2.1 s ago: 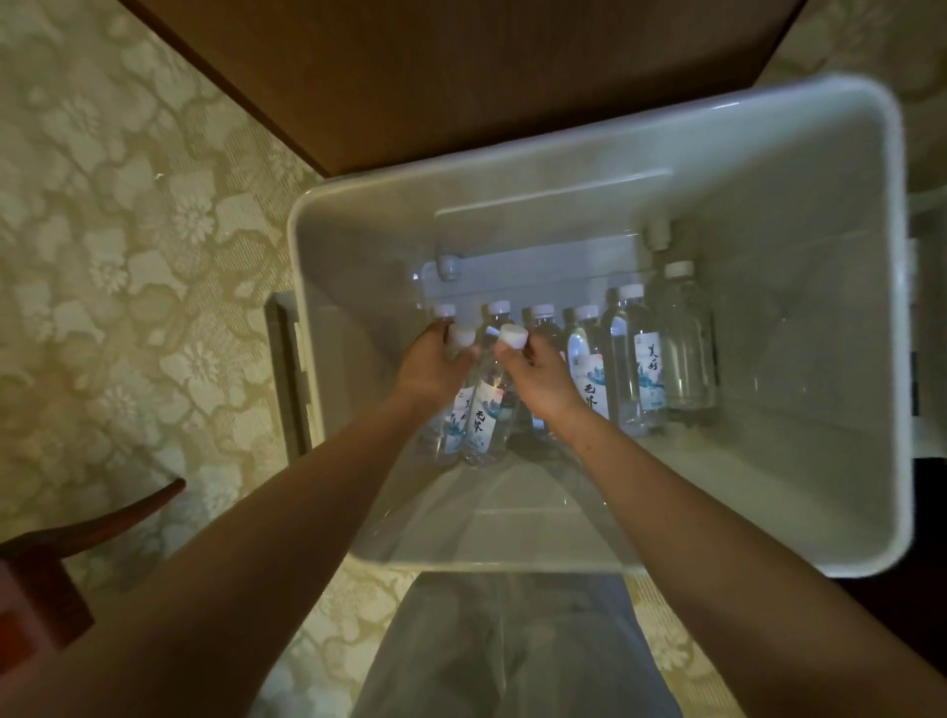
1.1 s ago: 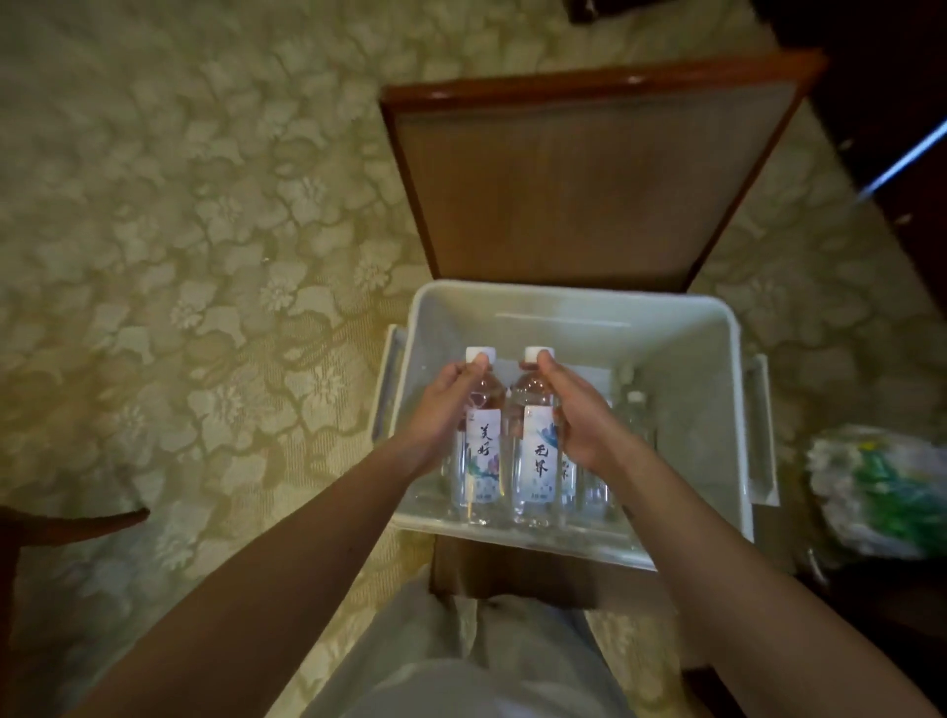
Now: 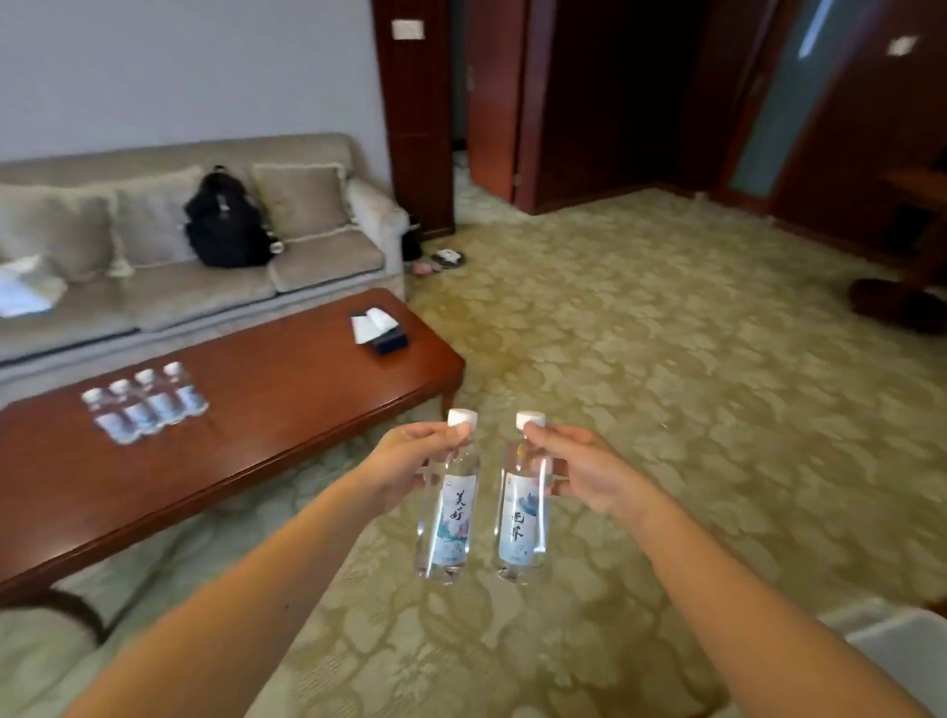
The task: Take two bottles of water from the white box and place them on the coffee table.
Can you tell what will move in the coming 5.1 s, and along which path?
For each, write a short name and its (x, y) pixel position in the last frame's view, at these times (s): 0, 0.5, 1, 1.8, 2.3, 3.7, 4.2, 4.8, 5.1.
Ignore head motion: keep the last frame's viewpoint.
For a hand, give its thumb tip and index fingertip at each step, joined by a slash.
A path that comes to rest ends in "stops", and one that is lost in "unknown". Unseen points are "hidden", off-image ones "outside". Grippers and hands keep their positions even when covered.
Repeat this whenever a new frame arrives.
clear water bottle with white cap: (451, 497) (309, 427) (271, 361) (212, 304) (226, 341) (234, 386) (235, 386) (220, 383) (215, 381)
clear water bottle with white cap: (522, 499) (360, 420) (309, 361) (249, 314) (253, 342) (261, 380) stops
left hand: (477, 436)/(473, 446) (307, 367)/(315, 383) (257, 315)/(259, 328) (206, 273)/(211, 282) (220, 326)/(221, 322) (225, 373)/(225, 361) (221, 394)/(224, 376) (219, 401)/(216, 388) (220, 402)/(214, 388)
right hand: (521, 431)/(516, 436) (340, 364)/(340, 369) (282, 309)/(283, 315) (226, 271)/(229, 275) (238, 317)/(235, 313) (223, 356)/(217, 342) (221, 370)/(218, 365) (207, 367)/(207, 367) (202, 363)/(198, 362)

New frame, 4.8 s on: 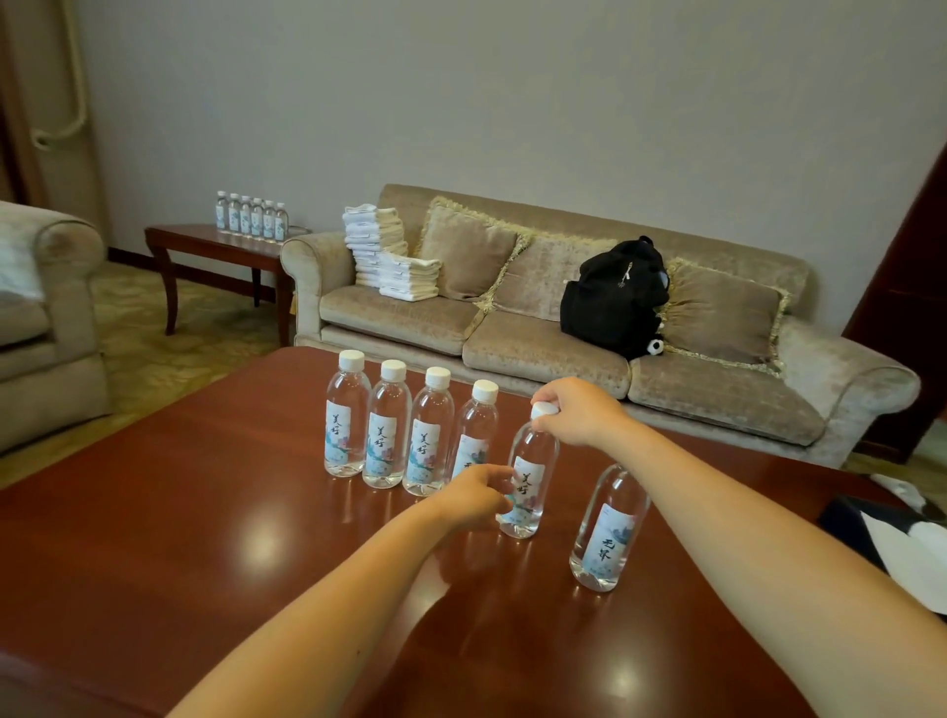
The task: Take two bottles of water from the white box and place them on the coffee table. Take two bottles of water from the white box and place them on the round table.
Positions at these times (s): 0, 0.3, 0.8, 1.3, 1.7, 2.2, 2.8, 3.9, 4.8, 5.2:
clear water bottle with white cap: (528, 472) (521, 461) stops
clear water bottle with white cap: (611, 523) (611, 523) (611, 523) (611, 523) (612, 519) (583, 493) (560, 469) stops
left hand: (505, 509)/(514, 477) (503, 513)/(507, 473) (497, 517)/(504, 474) (538, 534)/(549, 499) (572, 550)/(584, 518) (555, 537)/(561, 509) (540, 525)/(542, 488) (549, 576)/(541, 520) (630, 473)/(584, 404) outside/(840, 26)
right hand: (532, 422)/(530, 422) (527, 411)/(520, 406) (520, 409)/(514, 389) (578, 442)/(573, 423) (618, 471)/(624, 458) (586, 448)/(595, 438) (564, 425)/(570, 419) (562, 597)/(586, 527) (676, 466)/(683, 410) outside

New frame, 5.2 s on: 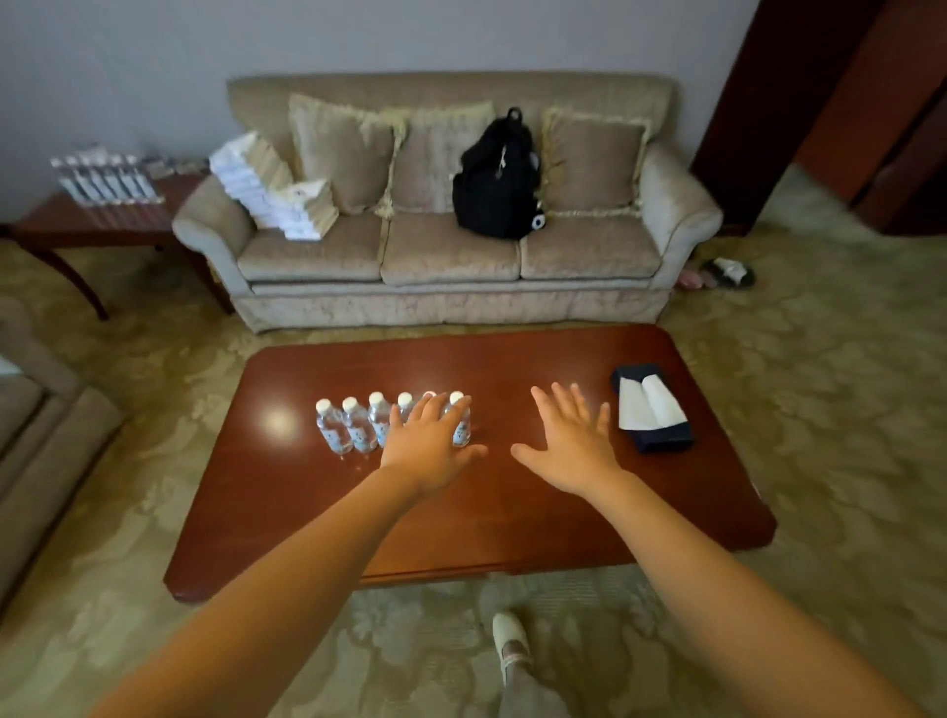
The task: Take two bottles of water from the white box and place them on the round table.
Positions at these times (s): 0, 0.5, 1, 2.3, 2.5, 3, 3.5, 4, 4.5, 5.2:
left hand: (485, 442)/(467, 390) (684, 514)/(676, 430) outside unknown
right hand: (513, 439)/(536, 382) (721, 523)/(788, 453) outside unknown

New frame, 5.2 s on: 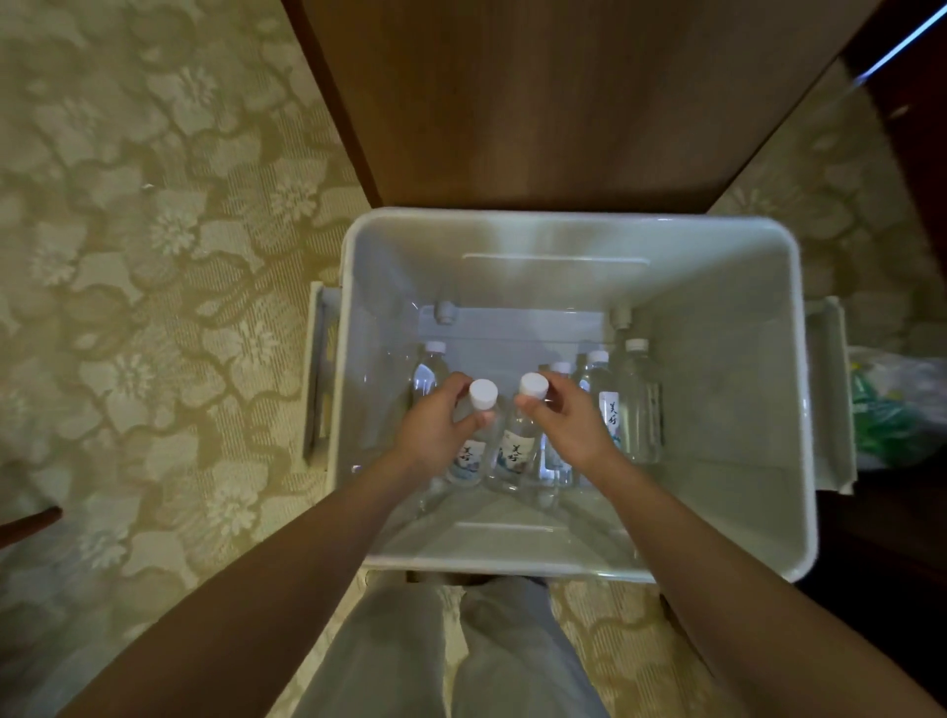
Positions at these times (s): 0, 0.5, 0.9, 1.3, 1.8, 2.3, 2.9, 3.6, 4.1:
clear water bottle with white cap: (472, 435) (294, 491) outside hidden outside outside outside outside outside
clear water bottle with white cap: (519, 434) (368, 529) hidden hidden hidden hidden outside outside outside
left hand: (492, 412)/(479, 398) (240, 408)/(263, 355) unknown
right hand: (517, 398)/(523, 387) (345, 350)/(342, 357) unknown

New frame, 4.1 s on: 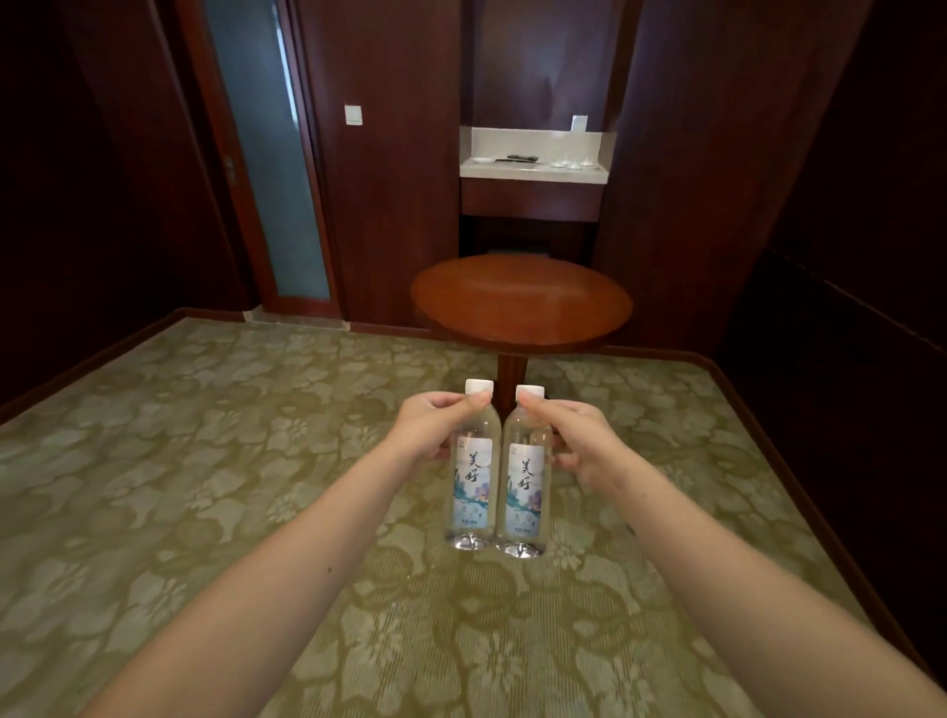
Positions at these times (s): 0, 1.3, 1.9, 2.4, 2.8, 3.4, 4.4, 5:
clear water bottle with white cap: (473, 466) (476, 287) (472, 270) stops
clear water bottle with white cap: (524, 472) (499, 271) (487, 253) (485, 260) stops
left hand: (492, 392)/(482, 402) (484, 235)/(480, 245) (477, 236)/(473, 237) (474, 247)/(471, 245) (474, 253)/(471, 249) (474, 251)/(471, 248) (519, 260)/(520, 252) (590, 277)/(606, 261)
right hand: (516, 395)/(515, 413) (490, 237)/(492, 247) (484, 232)/(485, 234) (483, 244)/(483, 244) (482, 253)/(484, 247) (482, 252)/(486, 247) (528, 259)/(547, 248) (595, 284)/(632, 274)

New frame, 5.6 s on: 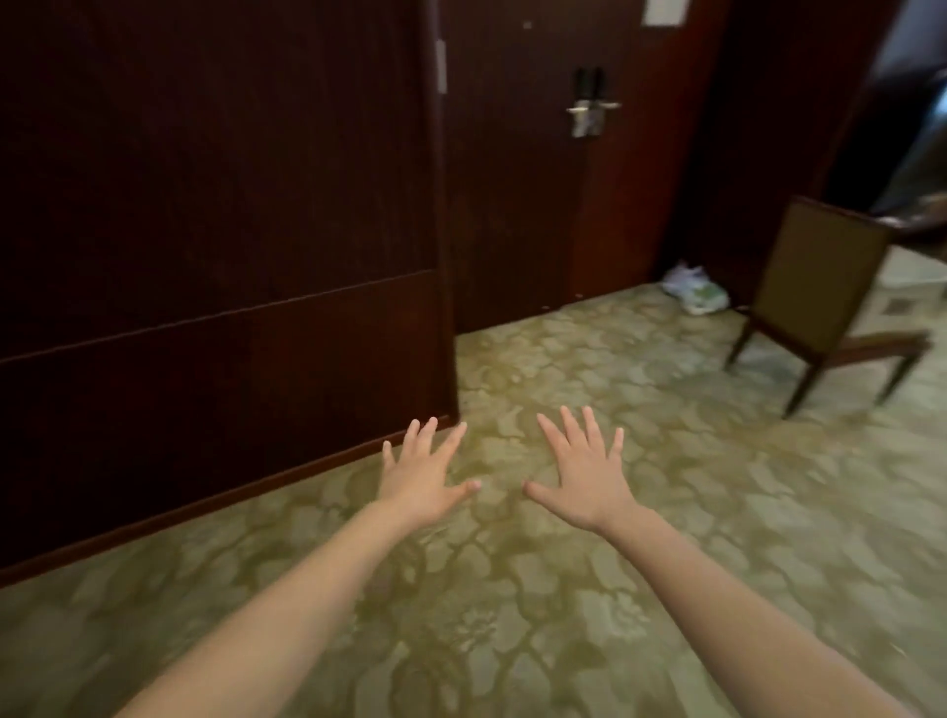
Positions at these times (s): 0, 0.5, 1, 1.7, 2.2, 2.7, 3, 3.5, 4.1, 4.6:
left hand: (485, 478)/(464, 418) (668, 373)/(666, 332) (785, 337)/(790, 307) (921, 278)/(922, 256) outside outside outside/(930, 220) (906, 237)/(884, 228) (877, 279)/(849, 280) (864, 311)/(844, 316)
right hand: (519, 478)/(540, 408) (695, 386)/(735, 347) (804, 351)/(848, 327) (940, 284)/outside outside outside outside (918, 233)/(911, 222) (878, 272)/(857, 269) (855, 298)/(834, 297)

